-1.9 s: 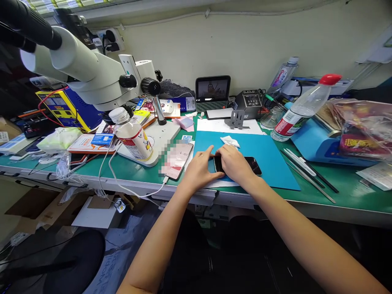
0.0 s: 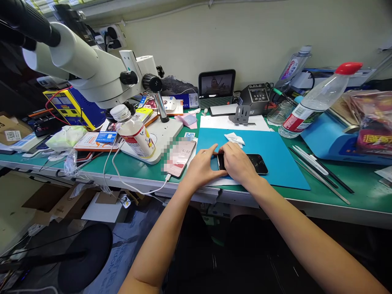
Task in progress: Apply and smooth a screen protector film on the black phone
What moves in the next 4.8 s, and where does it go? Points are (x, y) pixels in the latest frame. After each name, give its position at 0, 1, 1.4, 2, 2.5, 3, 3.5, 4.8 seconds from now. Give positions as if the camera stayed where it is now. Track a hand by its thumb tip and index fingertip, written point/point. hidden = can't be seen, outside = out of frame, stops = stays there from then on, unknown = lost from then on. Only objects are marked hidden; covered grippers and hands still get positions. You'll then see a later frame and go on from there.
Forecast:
left hand: (227, 172)/(221, 145) (228, 171)/(221, 145) (228, 171)/(222, 145) (227, 171)/(222, 146) (227, 171)/(222, 147) (228, 171)/(223, 148) (227, 172)/(223, 149) (226, 171)/(224, 153)

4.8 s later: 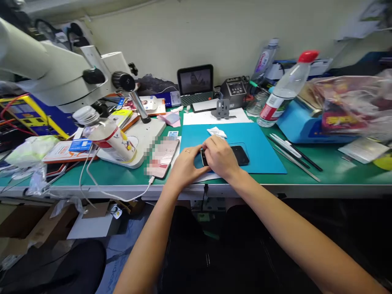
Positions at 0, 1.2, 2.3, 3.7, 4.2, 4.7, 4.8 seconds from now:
clear screen protector with black border: (232, 153) (263, 120) hidden (244, 133) stops
white cleaning wipe: (216, 132) (216, 132) (227, 131) (211, 159) (239, 154) stops
left hand: (211, 166)/(207, 148) (223, 150)/(214, 127) (226, 134)/(219, 136) (227, 173)/(216, 154) (262, 175)/(246, 152) (252, 168)/(241, 151) (254, 165)/(244, 149)
right hand: (209, 149)/(203, 152) (249, 121)/(275, 100) (230, 138)/(229, 135) (244, 155)/(236, 149) (256, 150)/(243, 143) stops

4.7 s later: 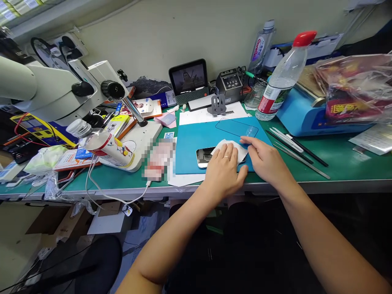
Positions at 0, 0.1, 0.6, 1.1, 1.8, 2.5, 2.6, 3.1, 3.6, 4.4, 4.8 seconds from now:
white cleaning wipe: (231, 151) (231, 150) (233, 148) (209, 156) (204, 156) (195, 156) (195, 156) (199, 149) (224, 150) (226, 148) (201, 157)
left hand: (246, 165)/(236, 147) (248, 161)/(238, 144) (248, 163)/(239, 145) (219, 169)/(212, 152) (214, 166)/(207, 150) (207, 168)/(195, 154) (206, 171)/(196, 155) (214, 160)/(201, 146) (246, 162)/(230, 145) (243, 159)/(231, 144) (211, 170)/(203, 154)
right hand: (249, 145)/(238, 138) (249, 145)/(238, 138) (249, 145)/(239, 138) (246, 145)/(239, 138) (229, 160)/(230, 141) (223, 158)/(223, 138) (223, 159)/(224, 138) (222, 161)/(225, 135) (248, 144)/(232, 132) (235, 142)/(228, 137) (239, 141)/(232, 135)

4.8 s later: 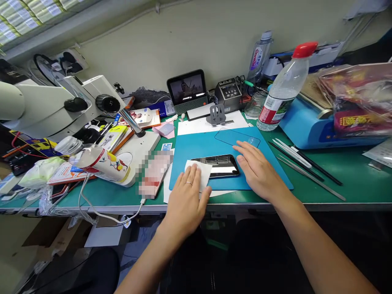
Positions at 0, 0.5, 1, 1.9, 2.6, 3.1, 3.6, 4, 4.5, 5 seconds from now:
white cleaning wipe: (198, 171) (228, 160) (193, 168) (202, 164) (198, 166) (200, 169) (222, 156) (219, 169) (214, 158) (205, 171)
left hand: (209, 188)/(201, 169) (253, 181)/(235, 158) (210, 182)/(194, 164) (219, 180)/(204, 159) (218, 183)/(204, 164) (216, 185)/(204, 165) (246, 170)/(228, 151) (236, 190)/(221, 166) (237, 171)/(219, 154) (216, 187)/(208, 168)
right hand: (239, 157)/(232, 147) (266, 155)/(235, 145) (224, 169)/(223, 153) (227, 166)/(222, 155) (237, 157)/(228, 145) (241, 155)/(233, 142) (240, 154)/(235, 139) (239, 152)/(241, 135) (245, 150)/(248, 131) (247, 151)/(244, 134)

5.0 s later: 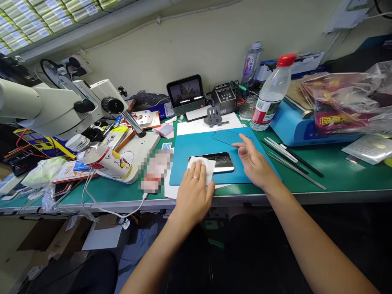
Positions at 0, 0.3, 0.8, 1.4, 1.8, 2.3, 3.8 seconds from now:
white cleaning wipe: (202, 167) (223, 155) (197, 167) (214, 156) (206, 166) (210, 153) (218, 156)
left hand: (213, 180)/(205, 164) (241, 167)/(226, 150) (211, 183)/(202, 164) (240, 171)/(220, 152) (228, 188)/(209, 164) (231, 174)/(213, 152) (237, 172)/(227, 154)
right hand: (239, 146)/(237, 133) (243, 146)/(234, 134) (242, 147)/(234, 135) (235, 154)/(226, 139) (239, 154)/(228, 141) (248, 147)/(233, 141) (252, 146)/(232, 142)

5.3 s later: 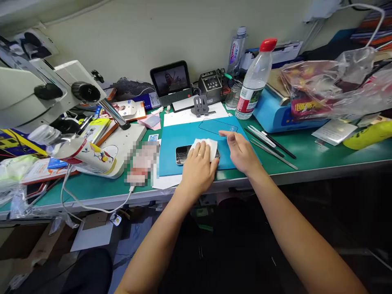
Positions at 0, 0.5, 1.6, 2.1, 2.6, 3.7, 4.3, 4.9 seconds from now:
clear screen protector with black border: (218, 127) (218, 127) (221, 127) (216, 135) (205, 142) (207, 148) (200, 150) (199, 150)
white cleaning wipe: (205, 148) (185, 161) (188, 138) (184, 139) stops
left hand: (220, 159)/(211, 145) (196, 171)/(188, 156) (189, 137)/(189, 131) (214, 154)/(208, 134) (215, 161)/(203, 134) (196, 164)/(192, 135) (187, 164)/(182, 144) (185, 162)/(182, 144)
right hand: (232, 135)/(217, 134) (226, 134)/(218, 135) (220, 133)/(225, 117) (219, 149)/(223, 124) (213, 163)/(208, 140) (217, 154)/(214, 129) (214, 156)/(211, 133) (214, 156)/(211, 134)

